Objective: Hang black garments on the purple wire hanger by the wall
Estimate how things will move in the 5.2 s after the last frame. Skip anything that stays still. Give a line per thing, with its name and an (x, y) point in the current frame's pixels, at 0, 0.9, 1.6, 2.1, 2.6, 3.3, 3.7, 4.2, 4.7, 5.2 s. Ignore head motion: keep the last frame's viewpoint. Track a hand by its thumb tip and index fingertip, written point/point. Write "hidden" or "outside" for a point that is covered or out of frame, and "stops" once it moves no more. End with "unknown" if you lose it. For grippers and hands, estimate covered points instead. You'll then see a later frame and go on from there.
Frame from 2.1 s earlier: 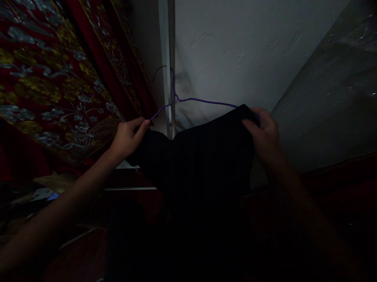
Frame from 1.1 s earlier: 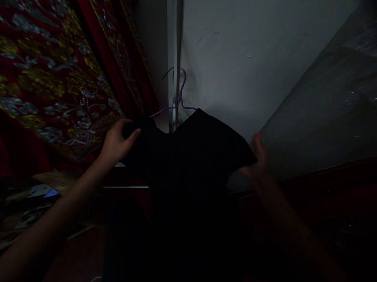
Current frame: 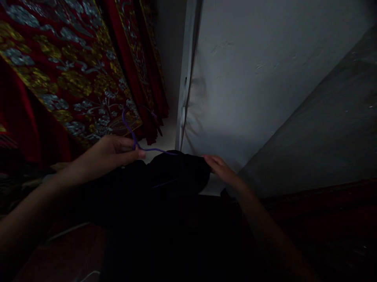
black short-sleeved garment: (168, 196) (183, 179) (183, 176) (186, 176) (190, 176) (183, 178) (180, 179) (181, 179) (184, 181) (191, 177)
purple wire hanger: (140, 150) (182, 108) stops
left hand: (147, 153)/(140, 160) (177, 185)/(175, 184) (185, 190)/(187, 189) (186, 191)/(188, 192) (178, 125)/(176, 124) (179, 130)/(171, 132) (176, 133)/(173, 137) (182, 132)/(178, 136) (184, 134)/(177, 137) (179, 148)/(174, 150)
right hand: (202, 154)/(197, 157) (237, 138)/(235, 136) (186, 199)/(189, 203) (194, 202)/(194, 207) (192, 204)/(194, 214) (185, 131)/(185, 133) (181, 125)/(182, 130) (183, 131)/(185, 135) (182, 130)/(182, 131) (250, 119)/(253, 124)

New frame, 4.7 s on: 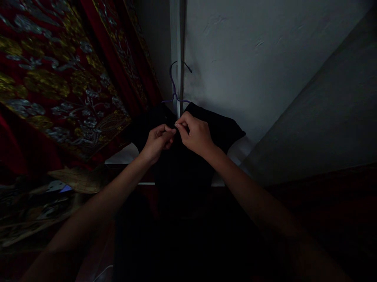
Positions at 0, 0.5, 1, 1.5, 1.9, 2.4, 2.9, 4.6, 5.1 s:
black short-sleeved garment: (184, 179) (192, 174) (189, 179) (180, 199) (172, 220) (186, 214) (176, 190) (183, 176) (195, 177)
left hand: (180, 129)/(173, 133) (176, 144)/(172, 146) (141, 115)/(147, 116) unknown
right hand: (177, 125)/(177, 126) (251, 106)/(255, 110) (243, 154)/(247, 167) (190, 183)/(185, 181) (180, 166)/(164, 185) (179, 186)/(174, 187) (194, 135)/(192, 137) (231, 128)/(230, 126) unknown

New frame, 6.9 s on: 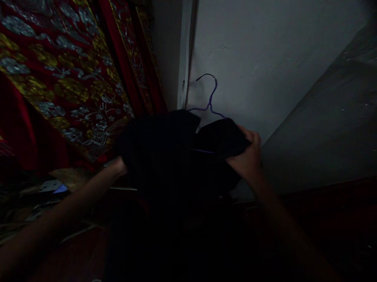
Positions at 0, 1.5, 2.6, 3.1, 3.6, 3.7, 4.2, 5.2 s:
black short-sleeved garment: (180, 180) (182, 182) (184, 176) (184, 179) (171, 169) (173, 173) (183, 214) (179, 197)
purple wire hanger: (210, 110) (191, 113) stops
right hand: (220, 150)/(234, 126) (177, 200)/(183, 219) (191, 125)/(189, 137) (185, 138)/(184, 150) (174, 182)/(173, 198) (178, 185)/(177, 201) (176, 200)/(179, 184) (199, 147)/(199, 152)

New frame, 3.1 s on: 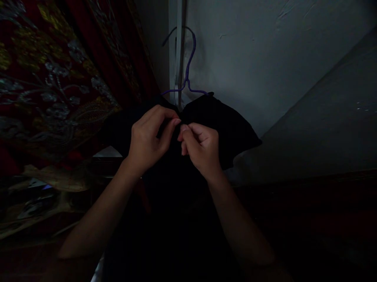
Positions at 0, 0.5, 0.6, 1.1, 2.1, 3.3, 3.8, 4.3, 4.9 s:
black short-sleeved garment: (180, 180) (165, 162) (168, 166) (180, 215) (175, 194) (198, 180) (196, 172) (191, 208) (162, 235)
purple wire hanger: (187, 89) (187, 89) (187, 89) (187, 89) (187, 89) (182, 92) (191, 89) (147, 107) (122, 182)
left hand: (180, 119)/(178, 123) (105, 146)/(122, 149) (127, 157)/(137, 161) (177, 175)/(178, 179) (141, 174)/(137, 179) (157, 107)/(153, 101) (127, 117)/(132, 115) (136, 113)/(153, 101) (114, 190)/(121, 198)
right hand: (179, 125)/(178, 141) (169, 179)/(169, 195) (174, 182)/(173, 199) (172, 197)/(175, 178) (198, 134)/(198, 141) unknown

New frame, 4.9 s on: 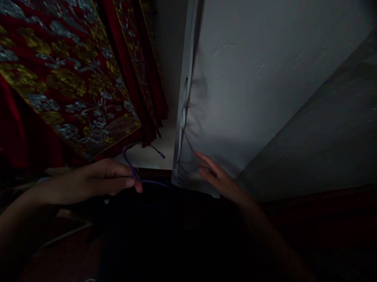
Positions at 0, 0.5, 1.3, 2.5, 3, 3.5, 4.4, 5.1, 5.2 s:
black short-sleeved garment: (171, 223) (179, 176) (187, 180) (185, 175) (194, 183) (185, 187) (185, 189) (194, 186) (187, 189)
purple wire hanger: (138, 181) (168, 92) (183, 110) stops
left hand: (137, 183)/(139, 192) (122, 137)/(134, 128) (184, 208)/(191, 206) (199, 183)/(205, 182) (182, 128)/(184, 129) (180, 138)/(184, 139) (187, 148)/(186, 152) (166, 120)/(164, 123) (149, 122)/(153, 126)
right hand: (199, 170)/(194, 158) (235, 107)/(229, 115) (235, 201)/(232, 198) (200, 202)/(208, 217) (189, 211)/(188, 219) (185, 141)/(184, 142) (196, 131)/(194, 134) (253, 174)/(251, 176) unknown

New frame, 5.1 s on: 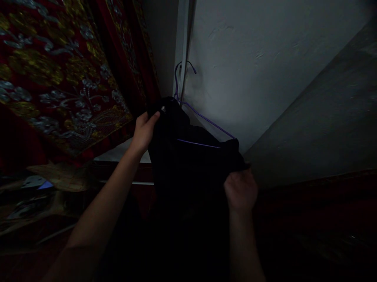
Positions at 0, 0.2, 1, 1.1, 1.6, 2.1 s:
black short-sleeved garment: (188, 180) (182, 183) (177, 219) (180, 218) (184, 211) (181, 235)
left hand: (158, 113)/(157, 117) (140, 116)/(145, 120) (183, 210)/(178, 201) (191, 215)/(188, 207) (203, 231)/(203, 225) (185, 215)/(190, 222)

